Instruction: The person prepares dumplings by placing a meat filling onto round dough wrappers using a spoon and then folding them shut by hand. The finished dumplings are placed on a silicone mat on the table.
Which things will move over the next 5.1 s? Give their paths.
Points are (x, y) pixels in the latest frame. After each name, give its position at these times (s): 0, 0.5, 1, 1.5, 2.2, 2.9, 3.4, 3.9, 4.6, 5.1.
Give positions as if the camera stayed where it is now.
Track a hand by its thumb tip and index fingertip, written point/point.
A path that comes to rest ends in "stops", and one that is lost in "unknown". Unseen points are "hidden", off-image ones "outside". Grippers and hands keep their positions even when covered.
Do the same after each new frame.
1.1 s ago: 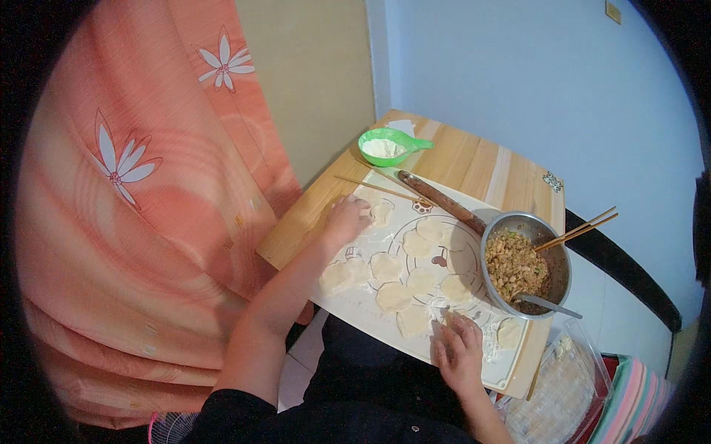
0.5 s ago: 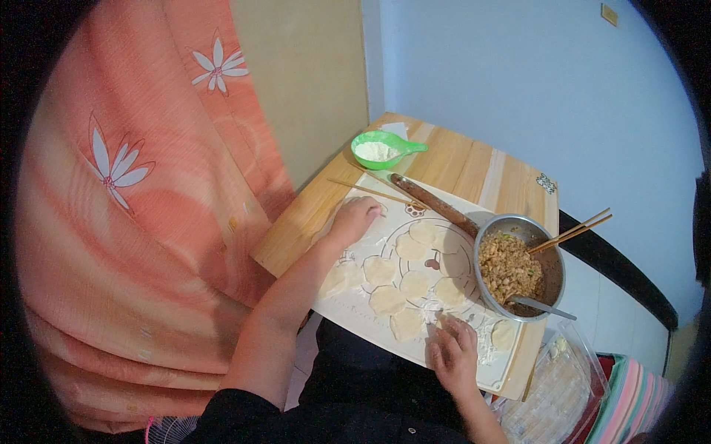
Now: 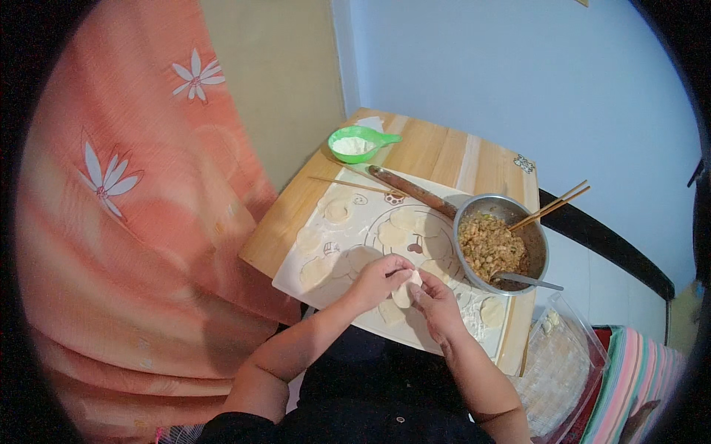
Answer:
round dough wrapper: (405, 289) (395, 293) (403, 249) (360, 237) stops
curled dough wrapper: hidden hidden hidden hidden (340, 201) (408, 278) (403, 277) (368, 232) (373, 220) (373, 220)
round dough wrapper: hidden hidden hidden hidden (343, 200) (413, 278) (427, 284) (430, 295) (437, 305) (435, 308)
left hand: (407, 271)/(409, 269) (390, 281)/(394, 272) (396, 238)/(402, 230) (338, 220)/(337, 214) (325, 188)/(332, 189) (401, 268)/(405, 263) (390, 264)/(396, 261) (360, 223)/(363, 217) (333, 208)/(329, 196) (349, 215)/(345, 207)
right hand: (413, 287)/(412, 273) (398, 294)/(399, 294) (426, 276)/(427, 266) (436, 305)/(437, 297) (438, 310)/(438, 304) (407, 297)/(421, 274) (442, 281)/(433, 277) (445, 286)/(436, 280) (453, 294)/(443, 291) (454, 296)/(442, 294)

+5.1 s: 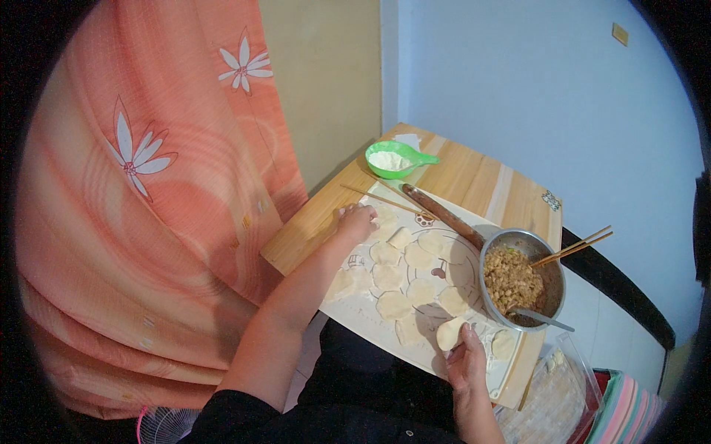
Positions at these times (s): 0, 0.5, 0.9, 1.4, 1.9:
round dough wrapper: (449, 333) (449, 337) (451, 341) (453, 346) (455, 351)
round dough wrapper: (380, 220) (381, 222) (362, 214) hidden hidden
left hand: (374, 229)/(372, 220) (379, 226)/(375, 220) (353, 200)/(353, 195) (391, 249)/(402, 232) (393, 226)/(397, 220)
right hand: (469, 324)/(457, 320) (469, 328)/(456, 324) (469, 333)/(459, 327) (464, 344)/(459, 333) (467, 348)/(461, 336)

